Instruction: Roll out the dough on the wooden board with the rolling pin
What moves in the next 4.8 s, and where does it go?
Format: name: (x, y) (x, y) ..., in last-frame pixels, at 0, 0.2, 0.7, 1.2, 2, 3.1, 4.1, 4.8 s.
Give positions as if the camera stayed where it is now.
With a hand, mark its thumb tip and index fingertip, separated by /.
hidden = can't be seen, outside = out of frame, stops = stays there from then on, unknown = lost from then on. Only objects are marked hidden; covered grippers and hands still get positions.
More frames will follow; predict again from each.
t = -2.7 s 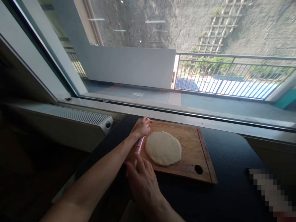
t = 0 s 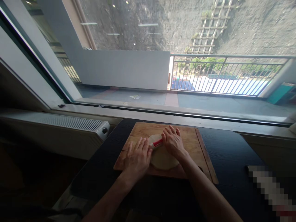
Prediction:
wooden rolling pin with red label: (154, 144) (156, 149) (155, 144) (156, 138) (157, 143) (154, 150) (160, 162) (165, 166)
left hand: (152, 151)/(151, 140) (156, 160)/(156, 145) (152, 144)/(148, 136) (157, 130)/(154, 129) (155, 137)/(152, 131) (148, 141)/(147, 139) (151, 179)/(156, 164) (161, 192)/(161, 170)
right hand: (164, 134)/(163, 132) (172, 151)/(172, 141) (167, 144)/(164, 138) (168, 127)/(169, 126) (167, 135)/(169, 131) (169, 146)/(170, 140) (174, 150)/(170, 144) (168, 146)/(166, 141)

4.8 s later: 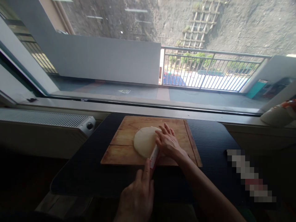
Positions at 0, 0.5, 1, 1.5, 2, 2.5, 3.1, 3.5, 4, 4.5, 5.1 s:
wooden rolling pin with red label: (154, 156) (148, 155) (155, 153) (168, 152) (148, 148) (145, 148) (152, 151) (139, 143) (142, 142) (149, 144) (141, 141)
left hand: (149, 180)/(150, 160) (147, 183)/(144, 162) (151, 194)/(157, 171) (168, 199)/(175, 186) (138, 178)/(142, 160) (135, 169)/(136, 152) (137, 170)/(138, 156) (126, 158)/(125, 150) (134, 150)/(134, 142) (137, 153)/(140, 143) (134, 148)/(135, 139)
right hand: (157, 138)/(155, 133) (139, 131)/(140, 124) (148, 135)/(147, 130) (165, 132)/(164, 127) (145, 126)/(145, 124) (143, 131)/(142, 133) (160, 148)/(155, 138) (138, 126)/(139, 124) (146, 130)/(145, 127) (155, 150)/(152, 138) (144, 130)/(145, 127)

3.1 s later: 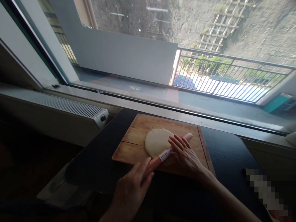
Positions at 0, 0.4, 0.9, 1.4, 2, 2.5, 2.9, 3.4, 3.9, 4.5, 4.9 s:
wooden rolling pin with red label: (165, 155) (152, 144) (155, 143) (162, 147) (154, 142) (149, 136) (156, 146) (150, 142) (151, 141) (159, 146) (149, 139)
left hand: (149, 174)/(151, 158) (139, 158)/(138, 149) (147, 151)/(147, 142) (150, 155)/(154, 144) (147, 149)/(148, 139) (140, 146)/(138, 137) (145, 156)/(146, 145) (141, 154)/(141, 144) (142, 153)/(140, 143) (149, 159)/(150, 148) (139, 153)/(139, 143)
right hand: (173, 153)/(168, 141) (152, 126)/(152, 124) (161, 132)/(159, 128) (168, 155)/(166, 141) (159, 131)/(158, 128) (147, 119)/(149, 119) (158, 147)/(159, 135) (149, 128)/(149, 128) (150, 128)/(150, 125) (164, 147)/(165, 134) (146, 126)/(148, 127)

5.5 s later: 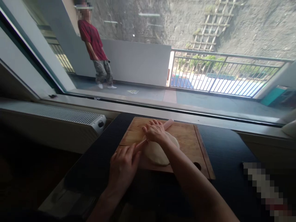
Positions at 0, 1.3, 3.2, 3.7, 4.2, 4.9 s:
wooden rolling pin with red label: (148, 141) (161, 136) (168, 137) (167, 136) (160, 132) (146, 142)
left hand: (138, 153)/(136, 145) (158, 130)/(153, 133) unknown
right hand: (144, 127)/(146, 128) (172, 134)/(173, 131) (176, 137)/(172, 132) (173, 135)/(171, 130) (171, 127)/(172, 129) (150, 124)/(151, 124)

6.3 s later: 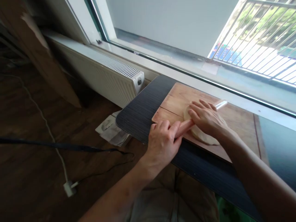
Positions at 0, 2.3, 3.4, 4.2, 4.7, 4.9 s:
wooden rolling pin with red label: (191, 123) (202, 115) (206, 124) (209, 118) (206, 117) (210, 118)
left hand: (181, 135)/(181, 123) (191, 112)/(190, 105) (197, 120)/(195, 110) (214, 111)/(206, 109) (211, 114)/(206, 109) (210, 116)/(207, 110)
right hand: (190, 110)/(188, 106) (216, 107)/(214, 103) (225, 147)/(228, 130) (279, 168)/(281, 149) outside (241, 125)/(235, 117)

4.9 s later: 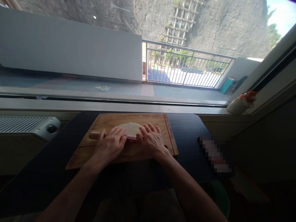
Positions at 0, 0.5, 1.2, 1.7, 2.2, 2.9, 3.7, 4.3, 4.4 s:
wooden rolling pin with red label: (125, 137) (127, 135) (119, 145) (116, 146) (118, 147) (121, 149) (113, 144) (135, 153) (128, 151)
left hand: (126, 135)/(127, 130) (127, 131)/(127, 127) (114, 148)/(117, 137) (102, 163)/(108, 147) (103, 166)/(107, 153) (108, 175)/(110, 156) (101, 167)/(103, 153) (128, 184)/(136, 160) (119, 178)/(124, 155)
right hand: (140, 133)/(142, 127) (139, 135)/(140, 131) (137, 138)/(136, 130) (120, 119)/(123, 119) (119, 121)/(121, 119) (120, 122)/(121, 118) (105, 122)/(109, 117) (140, 130)/(138, 123) (125, 128)/(125, 122)

